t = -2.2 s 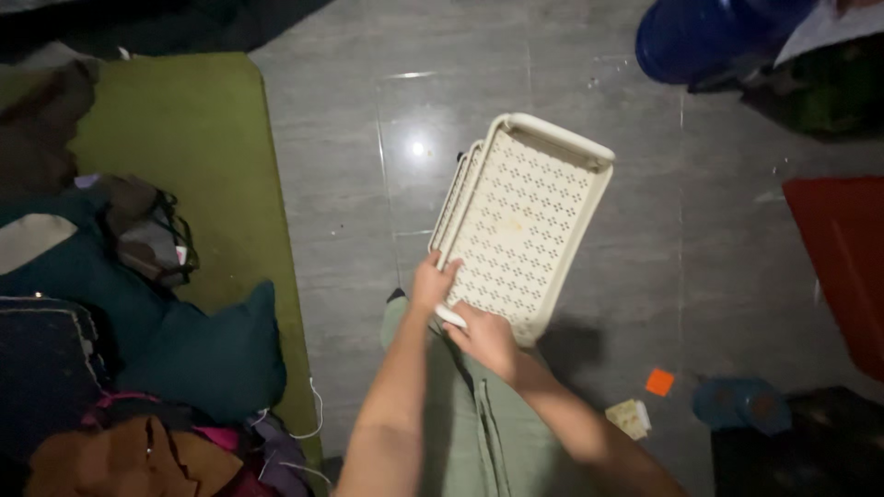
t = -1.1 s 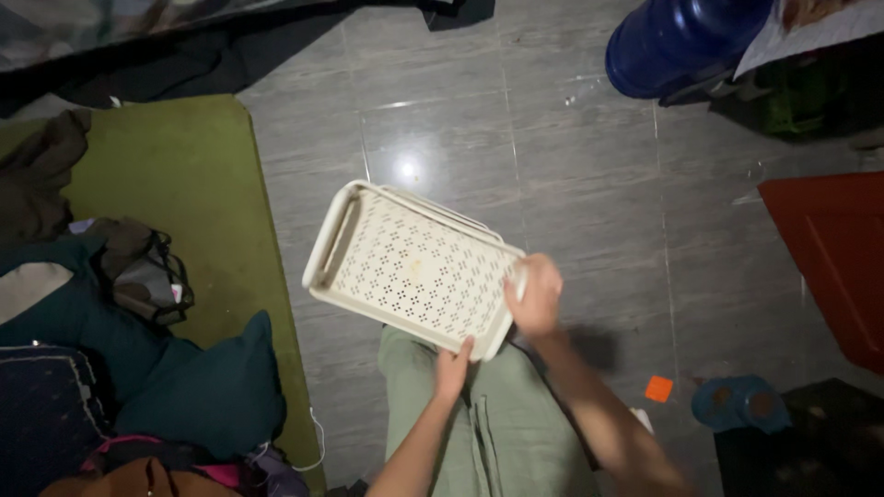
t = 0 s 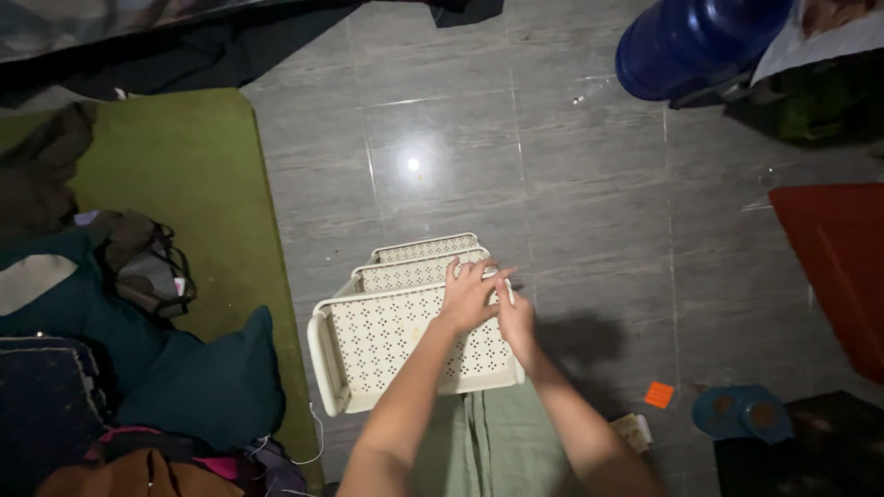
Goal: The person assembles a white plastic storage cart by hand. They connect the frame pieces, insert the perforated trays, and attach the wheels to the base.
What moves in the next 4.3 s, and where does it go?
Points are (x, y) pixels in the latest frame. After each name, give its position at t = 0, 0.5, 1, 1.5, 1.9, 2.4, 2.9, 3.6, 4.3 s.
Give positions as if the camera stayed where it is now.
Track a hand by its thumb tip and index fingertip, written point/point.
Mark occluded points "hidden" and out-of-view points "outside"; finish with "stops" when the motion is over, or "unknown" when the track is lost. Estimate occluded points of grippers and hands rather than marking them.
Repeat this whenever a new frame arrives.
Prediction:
white three-tier plastic storage cart: (416, 326) (409, 318) (409, 323) (396, 317) (409, 318) (412, 314) (439, 302) stops
left hand: (498, 305)/(509, 270) (494, 290)/(502, 275) (495, 293)/(503, 274) (485, 300)/(483, 262) (331, 332)/(303, 336) (320, 328)/(317, 336) (358, 303)/(358, 309) (357, 295)/(356, 305) (361, 302)/(361, 313)
right hand: (499, 279)/(489, 294) (495, 282)/(492, 291) (493, 289)/(495, 296) (483, 315)/(481, 319) (497, 314)/(496, 330) (495, 306)/(498, 316) (539, 263)/(544, 277) (548, 278)/(540, 280) (547, 276)/(534, 288)

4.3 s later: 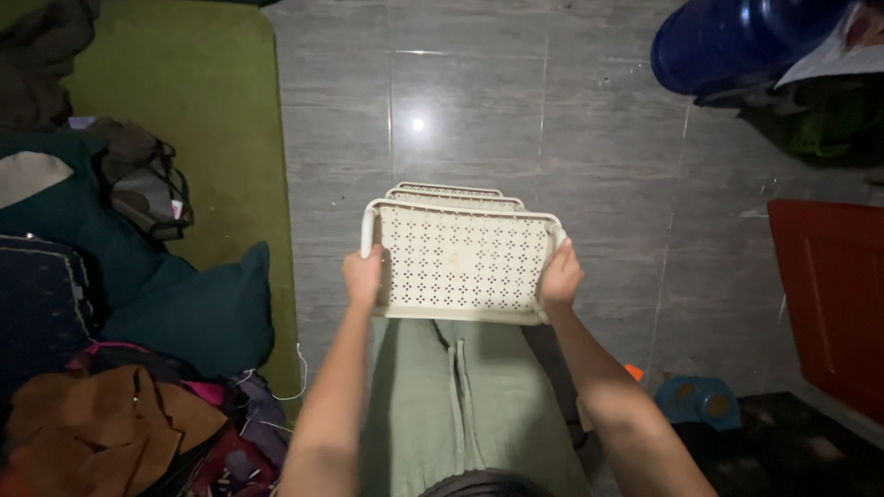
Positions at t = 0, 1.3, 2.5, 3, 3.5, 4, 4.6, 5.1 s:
white three-tier plastic storage cart: (460, 255) (467, 243) (440, 224) (468, 238) (464, 236) (458, 228) (433, 244) (439, 272)
left hand: (377, 248)/(375, 260) (384, 253)/(377, 259) (480, 274)/(470, 255) (490, 300)/(486, 269) (358, 242)/(362, 242) (433, 213)/(437, 220) (421, 246)/(392, 211) (421, 273)/(390, 242)
right hand: (568, 243)/(551, 254) (547, 253)/(545, 264) (495, 215)/(505, 197) (482, 250)/(476, 231) (587, 271)/(578, 245) (627, 266)/(625, 242) (623, 293)/(611, 264) (563, 297)/(569, 259)

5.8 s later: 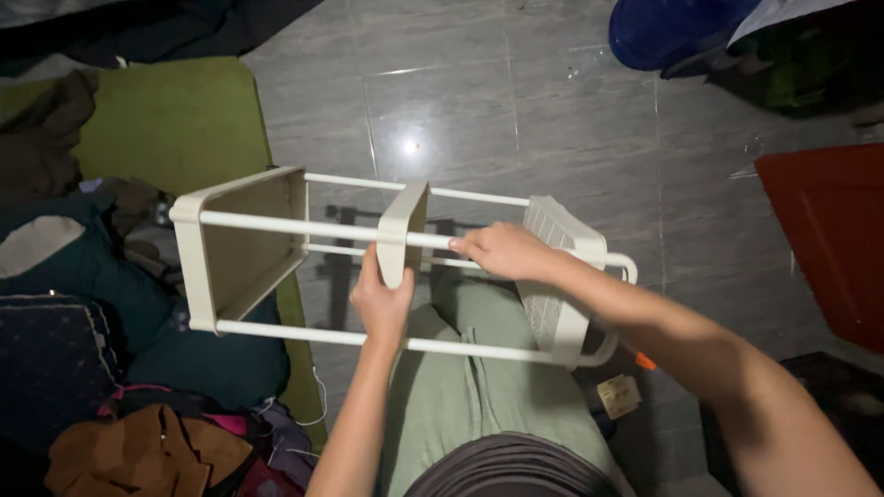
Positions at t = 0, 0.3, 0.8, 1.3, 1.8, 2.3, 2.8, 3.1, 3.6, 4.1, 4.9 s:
white three-tier plastic storage cart: (402, 255) (403, 256) (396, 255) (399, 257) (415, 238) (430, 249) (384, 233) (383, 238) (387, 250) (385, 250) (377, 231)
left hand: (407, 268)/(377, 240) (400, 270)/(370, 245) (403, 278)/(376, 250) (398, 294)/(373, 263) (434, 314)/(396, 281) (452, 331)/(416, 289) (414, 307)/(371, 287) (410, 317)/(368, 289) (409, 326)/(369, 298) (405, 338)/(369, 300) (395, 249)/(356, 199)
right hand: (457, 244)/(473, 257) (454, 251)/(473, 246) (465, 272)/(482, 269) (460, 264)/(485, 288) (466, 190)/(480, 174) (475, 181)/(519, 212) (471, 183)/(485, 165) (482, 188)/(490, 176) (482, 201)/(509, 200) (471, 220)/(509, 239) (470, 244)/(500, 243)

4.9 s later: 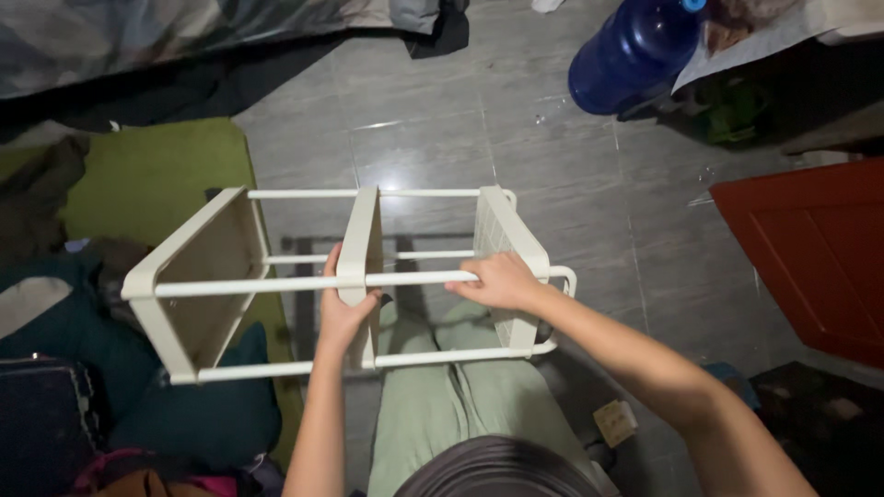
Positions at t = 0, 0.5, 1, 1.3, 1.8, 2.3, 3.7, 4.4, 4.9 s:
white three-tier plastic storage cart: (360, 277) (370, 275) (362, 280) (356, 280) (378, 281) (376, 285) (376, 284) (370, 273) (376, 289)
left hand: (379, 294)/(341, 247) (381, 288)/(349, 238) (368, 296)/(341, 244) (372, 288)/(343, 239) (383, 276)/(349, 232) (384, 276)/(354, 229) (401, 298)/(361, 249) (389, 289)/(353, 238) (377, 272)/(341, 241)
right hand: (449, 288)/(478, 285) (451, 267)/(467, 257) (441, 275)/(460, 274) (441, 269)/(452, 259) (432, 260)/(446, 232) (430, 254)/(459, 241) (432, 282)/(444, 272) (445, 293)/(445, 282) (455, 350)/(464, 340)

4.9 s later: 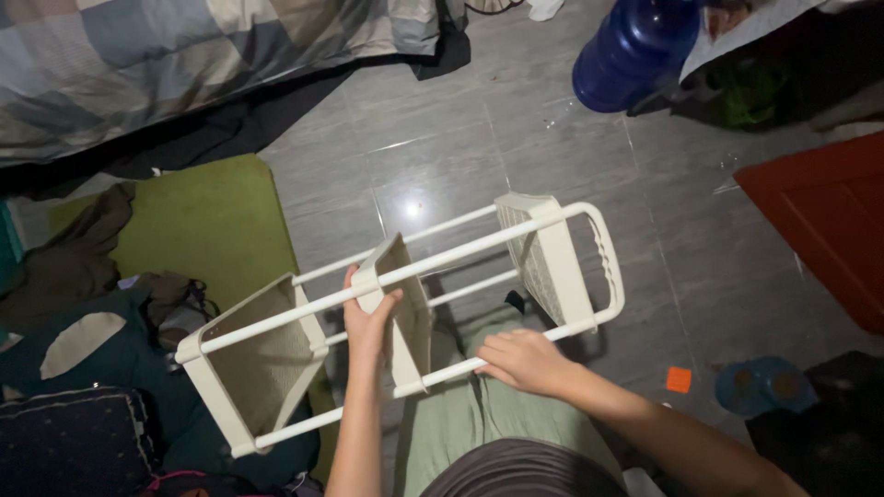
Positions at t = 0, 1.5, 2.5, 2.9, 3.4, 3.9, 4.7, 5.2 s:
white three-tier plastic storage cart: (395, 312) (399, 316) (398, 309) (402, 310) (411, 313) (405, 312) (412, 311) (415, 310)
left hand: (395, 294)/(356, 265) (423, 372)/(397, 359) (431, 358)/(403, 350) (435, 360)/(408, 352) (437, 369)/(414, 353) stops
right hand: (478, 368)/(486, 358) (461, 346)/(477, 334) (511, 310)/(512, 284) (508, 312)/(515, 303) (515, 331)/(527, 332) (495, 343)/(503, 329) (476, 354)/(491, 348) (471, 359)/(482, 343)

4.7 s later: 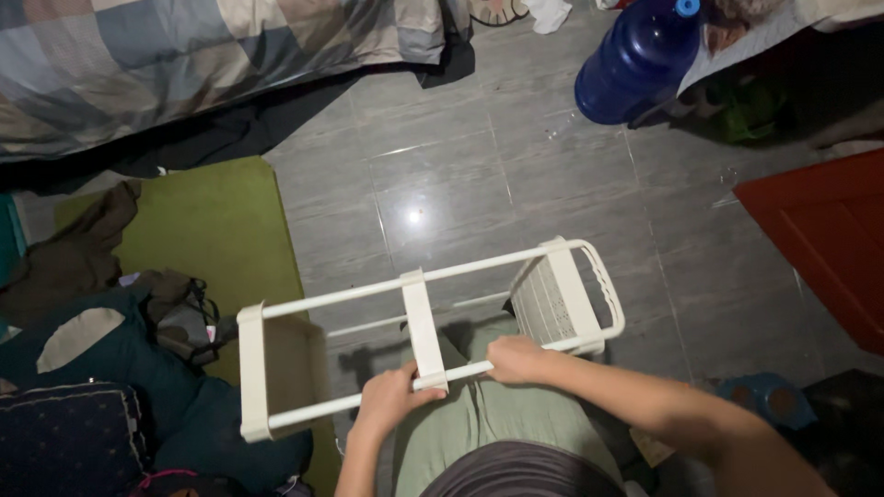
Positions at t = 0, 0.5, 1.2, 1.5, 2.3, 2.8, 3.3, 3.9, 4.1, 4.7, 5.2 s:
white three-tier plastic storage cart: (421, 331) (425, 332) (416, 323) (408, 324) (411, 328) (413, 320) (411, 317) (414, 307) (417, 316) (427, 317) (418, 311)
left hand: (444, 396)/(421, 376) (445, 394)/(420, 370) (437, 379)/(413, 363) (434, 377)/(408, 362) (436, 388)/(408, 371) (444, 374)/(418, 363) (442, 360)/(420, 352) (434, 366)/(411, 344) (434, 381)/(416, 354) (443, 373)/(423, 352) (429, 357)/(409, 336)
right hand: (486, 375)/(501, 369) (481, 384)/(492, 366) (507, 339)/(511, 320) (499, 341)/(504, 326) (494, 355)/(508, 354) (496, 353)/(504, 335) (488, 341)/(494, 322) (473, 346)/(506, 337) (471, 356)/(510, 354) (496, 355)/(504, 339) (487, 326)/(501, 310)

